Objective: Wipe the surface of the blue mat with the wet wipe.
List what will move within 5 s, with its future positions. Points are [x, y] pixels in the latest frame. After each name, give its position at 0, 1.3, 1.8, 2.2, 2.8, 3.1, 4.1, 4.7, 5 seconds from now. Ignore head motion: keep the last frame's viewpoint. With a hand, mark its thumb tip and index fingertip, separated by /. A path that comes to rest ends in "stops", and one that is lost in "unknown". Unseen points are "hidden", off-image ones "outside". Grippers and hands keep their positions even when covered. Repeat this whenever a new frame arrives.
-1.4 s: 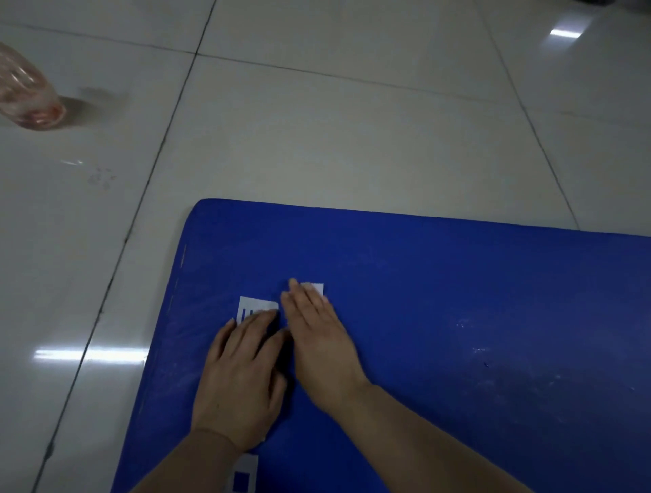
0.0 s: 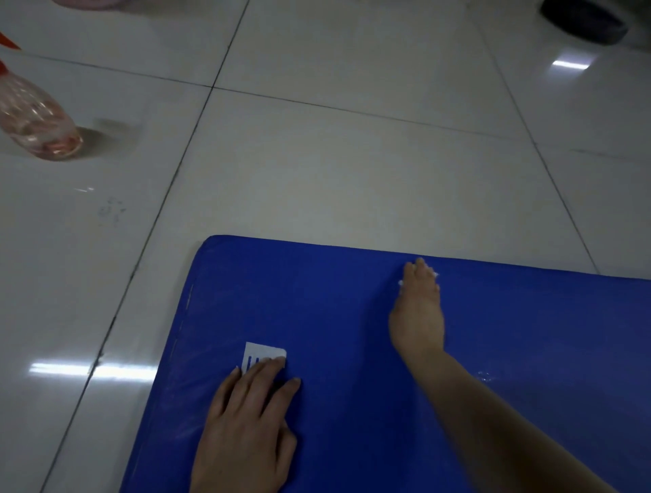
white wet wipe: [418, 276] [336, 261] [414, 278] [435, 282] [418, 292] [379, 278] [393, 269] [438, 291] [429, 309]
left hand: [282, 424]/[297, 388] [283, 425]/[299, 382] [284, 422]/[297, 385] [283, 421]/[296, 386] [315, 394]/[318, 357] [316, 390]/[316, 353] [317, 390]/[315, 357] stops
right hand: [409, 291]/[420, 256] [328, 295]/[328, 248] [400, 304]/[410, 263] [421, 297]/[429, 263] [413, 304]/[415, 278] [374, 310]/[372, 273] [398, 295]/[387, 254] [440, 315]/[436, 275] [415, 349]/[417, 307]

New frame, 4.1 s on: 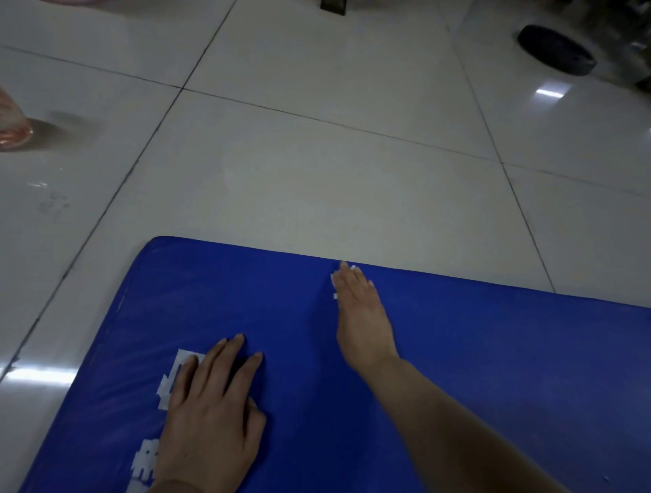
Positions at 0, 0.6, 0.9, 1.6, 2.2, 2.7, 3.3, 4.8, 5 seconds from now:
white wet wipe: [346, 280] [390, 305] [381, 323] [376, 372] [419, 395] [387, 425] [495, 456] outside outside
left hand: [249, 405]/[256, 369] [250, 402]/[253, 365] [250, 403]/[251, 366] [250, 401]/[250, 365] [250, 400]/[248, 364] [241, 422]/[246, 384] outside/[237, 461] stops
right hand: [350, 307]/[341, 264] [392, 328]/[389, 288] [364, 363]/[368, 320] [380, 396]/[367, 362] [410, 429]/[411, 379] [388, 455]/[379, 411] [488, 471]/[489, 432] outside outside

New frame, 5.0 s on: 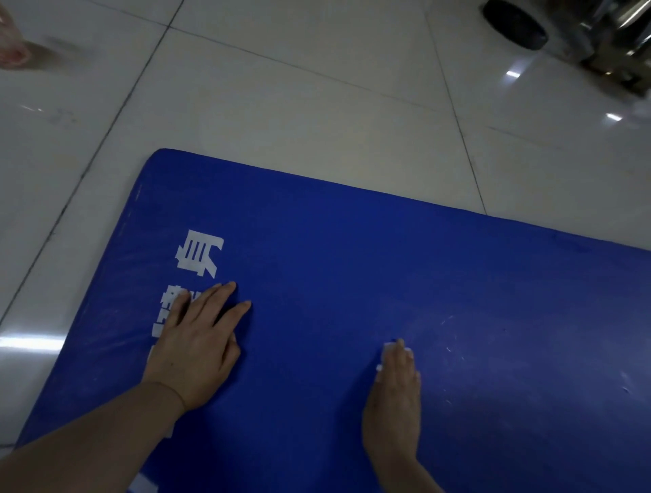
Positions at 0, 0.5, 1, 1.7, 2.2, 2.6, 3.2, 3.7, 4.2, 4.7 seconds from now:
white wet wipe: [394, 356] [371, 376] [365, 390] [385, 394] [380, 390] [280, 441] [381, 444] [369, 466] outside outside
left hand: [230, 335]/[236, 309] [223, 420]/[245, 379] [224, 419]/[243, 381] [227, 418]/[242, 380] [215, 413]/[237, 377] [232, 423]/[235, 383] [232, 424]/[233, 385] [231, 447]/[234, 402] stops
right hand: [392, 367]/[395, 335] [366, 393]/[368, 361] [361, 405]/[359, 378] [376, 407]/[393, 376] [376, 421]/[377, 381] outside/[277, 438] [380, 484]/[378, 436] outside/[363, 456] outside outside

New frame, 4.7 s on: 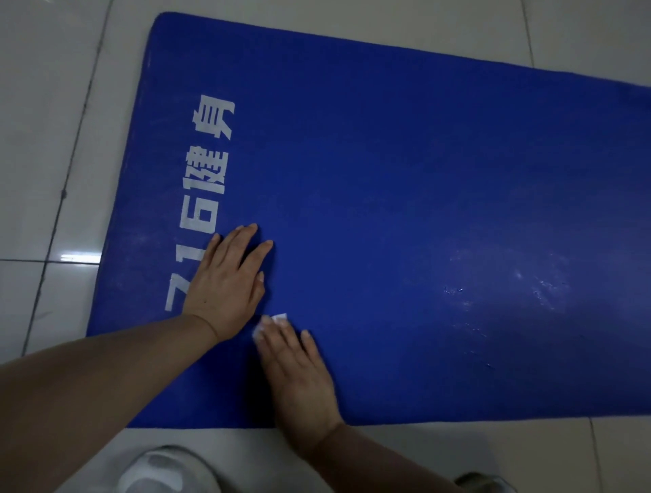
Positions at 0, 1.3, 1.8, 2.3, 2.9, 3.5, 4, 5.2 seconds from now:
white wet wipe: [272, 326] [372, 399] [400, 400] [361, 357] [410, 340] [422, 321] [422, 290] [458, 237]
left hand: [257, 271]/[259, 245] [273, 290]/[272, 261] [272, 290]/[274, 260] [323, 291]/[324, 264] [320, 288]/[323, 263] [318, 289]/[321, 265] [317, 289]/[321, 265] [298, 228]/[294, 207]
right hand: [277, 371]/[265, 330] [414, 420]/[363, 405] [439, 426]/[389, 404] [365, 397]/[349, 355] [406, 375]/[401, 330] [420, 357]/[419, 309] [415, 330]/[416, 283] [450, 257]/[458, 227]

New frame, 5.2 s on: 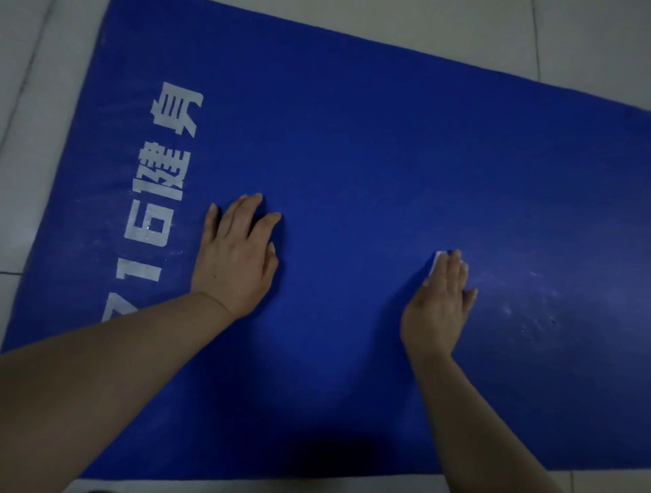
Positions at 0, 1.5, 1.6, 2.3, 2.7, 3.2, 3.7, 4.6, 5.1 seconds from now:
white wet wipe: [446, 264] [408, 182] [431, 184] [329, 140] [370, 117] [401, 120] [396, 120] [368, 59] [362, 52]
left hand: [266, 244]/[265, 219] [246, 199]/[247, 180] [246, 200]/[246, 182] [247, 200]/[247, 183] [248, 200]/[247, 186] [257, 179]/[259, 175] [294, 138]/[294, 128] [294, 135]/[298, 119] [293, 135]/[299, 120]
right hand: [435, 287]/[446, 254] [393, 204]/[400, 179] [417, 199]/[433, 176] [314, 160]/[323, 143] [348, 128]/[363, 110] [381, 129]/[399, 109] [382, 142]/[383, 120] [356, 91]/[365, 38] [349, 86]/[359, 32]

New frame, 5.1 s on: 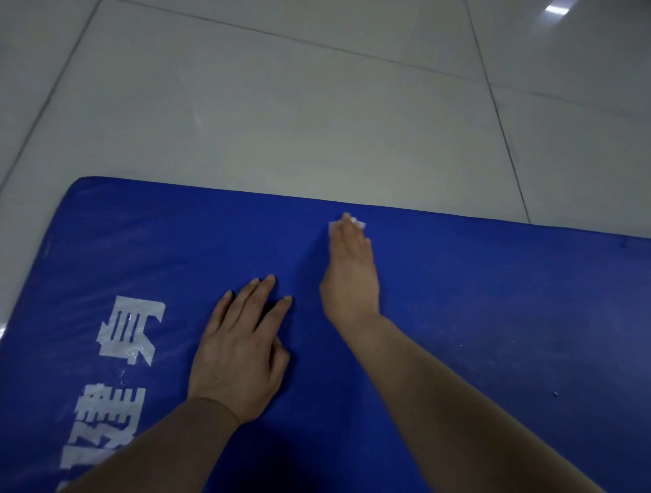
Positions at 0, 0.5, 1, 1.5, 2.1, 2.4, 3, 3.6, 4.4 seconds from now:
white wet wipe: [347, 227] [362, 212] [353, 211] [360, 212] [327, 211] [345, 215] [397, 224] [458, 245] [360, 273]
left hand: [274, 337]/[281, 302] [276, 337]/[282, 304] [275, 338]/[283, 305] [276, 324]/[283, 301] [280, 295]/[276, 266] [281, 294]/[277, 264] [281, 292]/[276, 263] [280, 292]/[274, 259] [280, 291]/[273, 258]
right hand: [335, 260]/[342, 209] [365, 244]/[362, 193] [378, 235]/[357, 187] [364, 232]/[361, 194] [334, 222]/[322, 194] [368, 231]/[343, 186] [418, 249]/[394, 208] [459, 272]/[466, 227] [364, 323]/[360, 269]

